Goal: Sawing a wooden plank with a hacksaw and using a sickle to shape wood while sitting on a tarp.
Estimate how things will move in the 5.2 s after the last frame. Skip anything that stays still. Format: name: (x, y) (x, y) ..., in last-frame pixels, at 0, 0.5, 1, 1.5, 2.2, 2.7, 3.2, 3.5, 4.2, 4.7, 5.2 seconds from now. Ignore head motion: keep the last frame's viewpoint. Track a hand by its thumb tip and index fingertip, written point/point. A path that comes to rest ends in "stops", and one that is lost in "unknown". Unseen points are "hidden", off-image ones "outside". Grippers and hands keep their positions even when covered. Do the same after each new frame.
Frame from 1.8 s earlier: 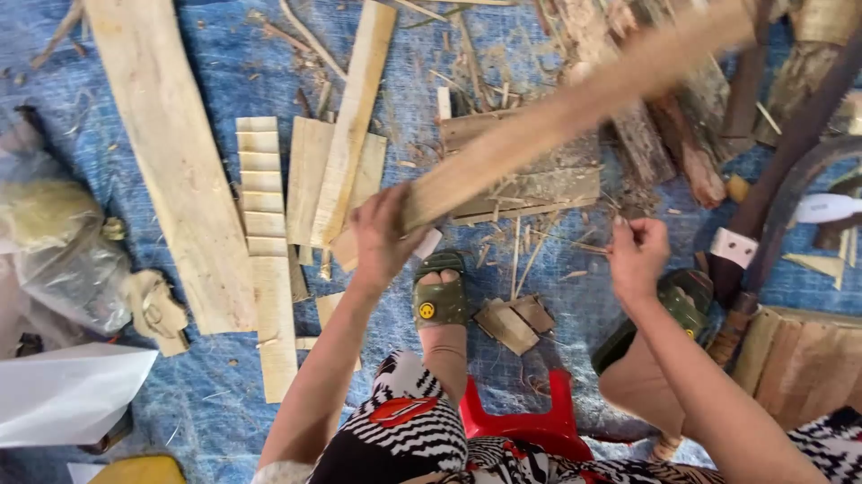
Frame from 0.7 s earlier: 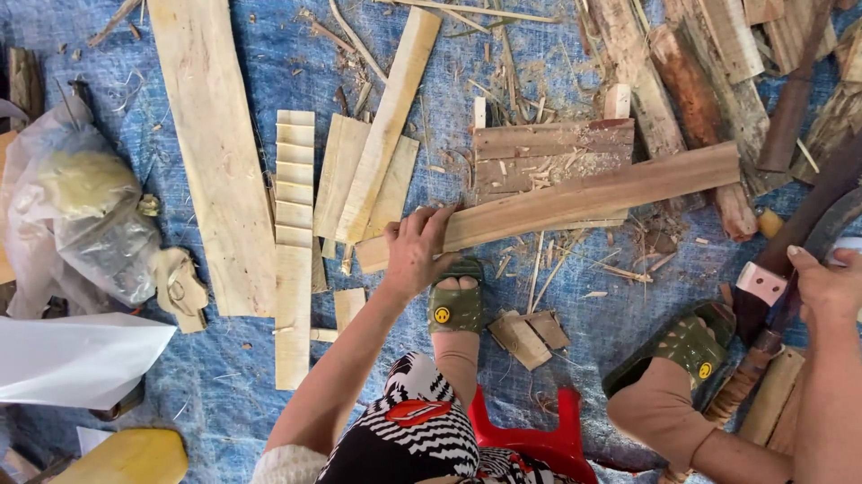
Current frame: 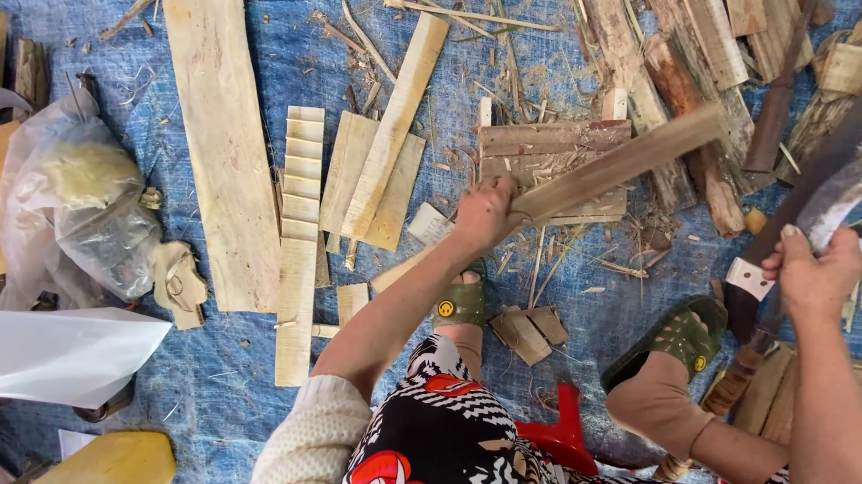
long brown wooden plank: (552, 199) (543, 196) (514, 192) (529, 191) (530, 177) (530, 182) (526, 185) (522, 178) (514, 171) (525, 164) (568, 148)
sickle with wrapped wooden handle: (764, 336) (772, 307) (801, 310) (777, 333) (777, 333) (777, 333) (777, 333) (777, 333) (777, 333) (777, 333) (812, 327)
hand saw with black and white handle: (795, 208) (795, 208) (795, 208) (795, 208) (849, 171) (818, 229) (555, 181) (532, 187) (520, 197) (767, 131) (748, 127)
left hand: (521, 218)/(512, 192) (502, 204)/(511, 187) (476, 200)/(486, 181) (487, 203)/(493, 185) (518, 218)/(502, 165) (507, 213)/(505, 165) (507, 217)/(505, 168) (509, 213)/(509, 167) (505, 201)/(506, 153) (504, 190)/(506, 145) (492, 196)/(497, 187)
right hand: (792, 233)/(809, 232) (803, 186)/(789, 193) (839, 217)/outside (793, 141)/(824, 129) (726, 264)/(804, 250) (788, 249)/(824, 212) (580, 284)/(586, 266) (567, 289)/(584, 260) (561, 291)/(576, 268) (729, 207)/(771, 180) (844, 247)/outside

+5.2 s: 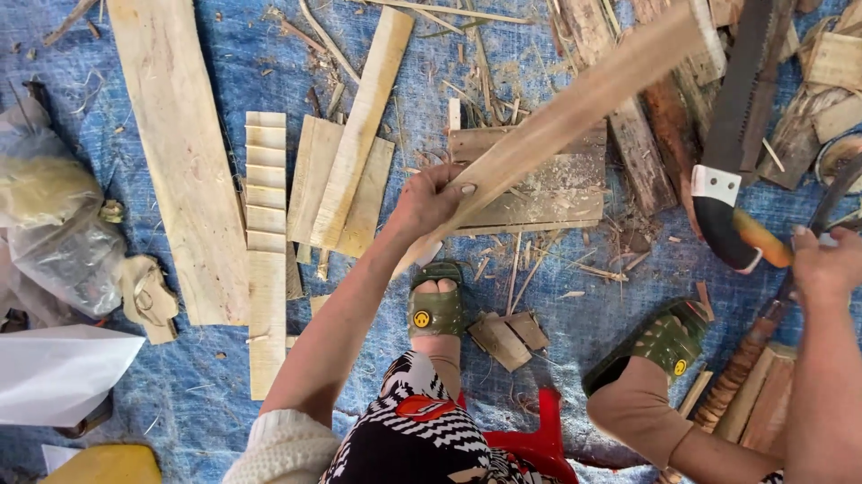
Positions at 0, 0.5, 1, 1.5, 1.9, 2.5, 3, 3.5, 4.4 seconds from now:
long brown wooden plank: (539, 141) (475, 150) (496, 158) (528, 171) (529, 190) (517, 191) stops
sickle with wrapped wooden handle: (777, 307) (772, 296) (754, 251) (563, 282) (556, 286) (552, 276) stops
left hand: (465, 193)/(470, 182) (455, 193)/(453, 176) (467, 207)/(459, 193) (485, 229)/(479, 169) (478, 231)/(475, 195) (468, 231)/(462, 193) (469, 228)/(462, 191) stops
right hand: (803, 229)/(835, 230) (783, 244)/(781, 242) (753, 194)/(744, 209) (537, 282)/(542, 249) (528, 287)/(515, 208) (526, 275)/(523, 237) (527, 271)/(532, 242) (526, 271)/(528, 244) (526, 265)/(523, 232)

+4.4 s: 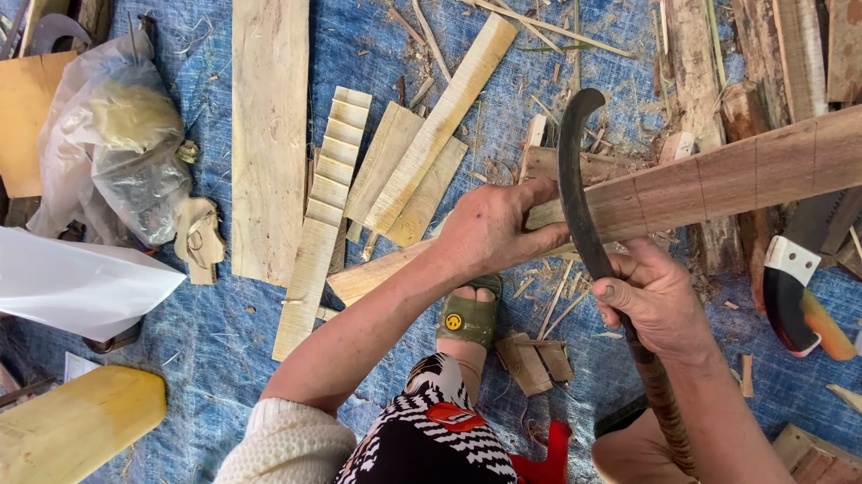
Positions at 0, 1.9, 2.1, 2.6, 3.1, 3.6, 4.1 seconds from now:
long brown wooden plank: (624, 208) (529, 211) stops
sickle with wrapped wooden handle: (620, 302) hidden hidden hidden hidden outside outside
green hacksaw: hidden (336, 351) (337, 355) (343, 348) (247, 347) (197, 349) (477, 254)
left hand: (563, 233)/(558, 198) (316, 339)/(314, 342) (315, 322)/(313, 332) (318, 312)/(310, 323) (225, 319)/(221, 323) (181, 311)/(173, 306) (424, 153)/(425, 147)

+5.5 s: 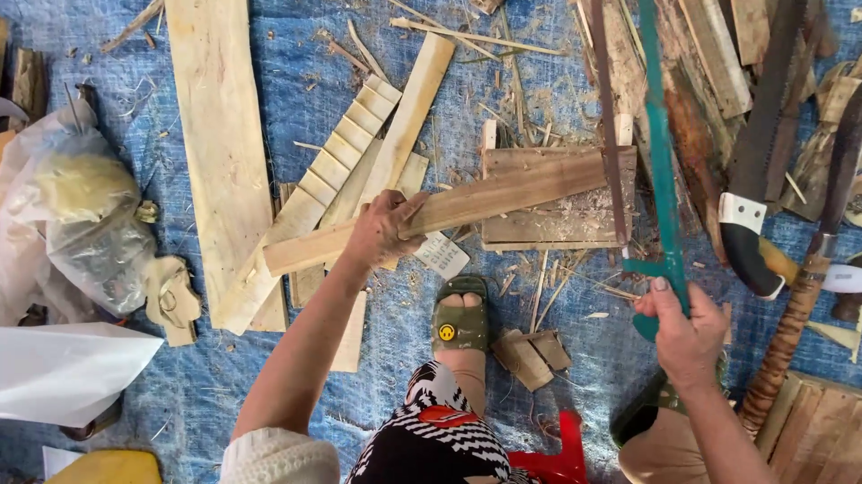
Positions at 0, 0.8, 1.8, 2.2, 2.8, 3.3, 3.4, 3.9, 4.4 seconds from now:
long brown wooden plank: (451, 208) (437, 209) (436, 204) (433, 205) stops
green hacksaw: (640, 148) (598, 165) (594, 174) (591, 176) (587, 174) (587, 176) stops
left hand: (419, 242)/(426, 193) (544, 186)/(546, 174) (534, 188)/(544, 167) (533, 188)/(542, 166) (531, 188)/(541, 166) (539, 197)/(540, 164) (535, 194)/(540, 166) stops
right hand: (661, 285)/(651, 292) (619, 279)/(608, 310) (611, 298)/(606, 309) (610, 298)/(605, 309) (607, 299)/(601, 307) (604, 301)/(598, 309) (603, 300)/(598, 308) (601, 298)/(596, 308) (602, 305)/(596, 316)

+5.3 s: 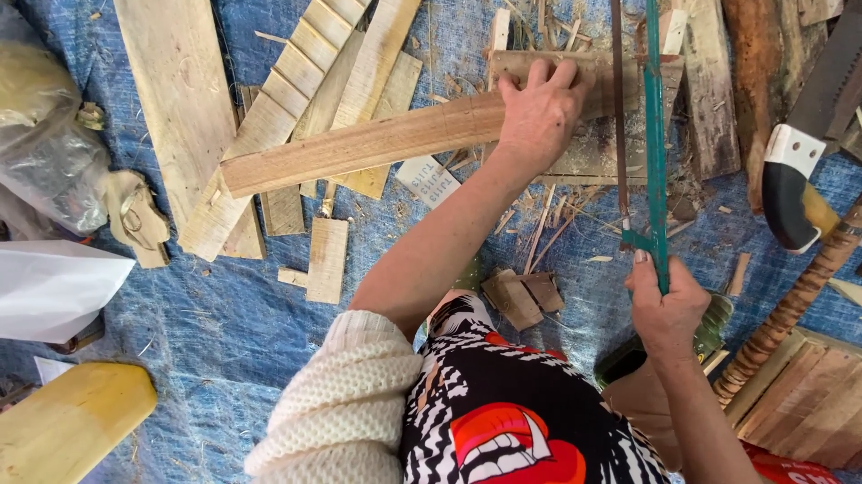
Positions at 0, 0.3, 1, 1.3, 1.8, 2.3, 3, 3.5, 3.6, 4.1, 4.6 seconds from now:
green hacksaw: (637, 102) (636, 106) (634, 88) (632, 84) (632, 92) (637, 103) (635, 96) (638, 83) (637, 111) stops
right hand: (642, 259)/(635, 267) (644, 263)/(638, 268) (640, 244)/(632, 251) (637, 237)/(632, 247) (637, 249)/(633, 251) (637, 256)/(630, 266) (638, 245)/(631, 252) (634, 238)/(628, 252) (632, 264)/(626, 276) (637, 263)/(631, 269) (642, 260)/(636, 266)

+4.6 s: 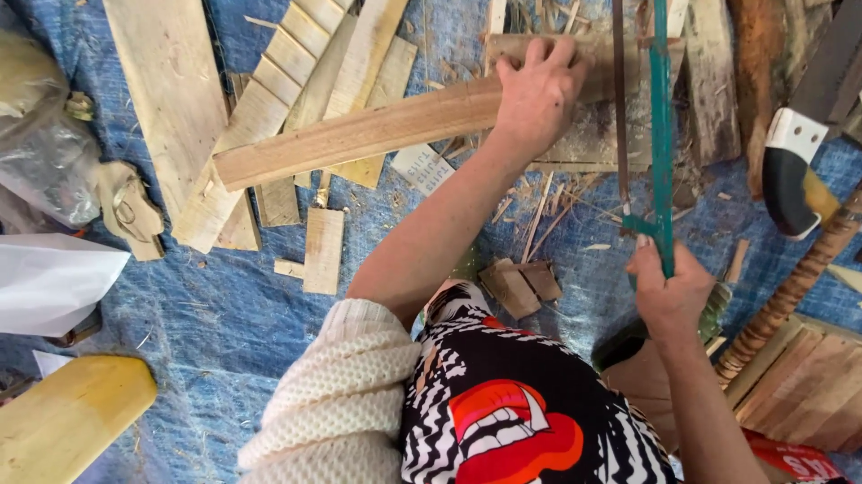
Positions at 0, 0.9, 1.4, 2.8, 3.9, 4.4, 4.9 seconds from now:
left hand: (573, 99)/(584, 67) (576, 93)/(589, 62) (576, 90)/(584, 67) (575, 82)/(587, 58) (571, 86)/(583, 60) stops
right hand: (643, 246)/(637, 253) (641, 228)/(635, 233) (647, 245)/(640, 255) (643, 242)/(636, 256) (642, 234)/(637, 243) (643, 238)/(640, 251) (659, 243)/(649, 254)

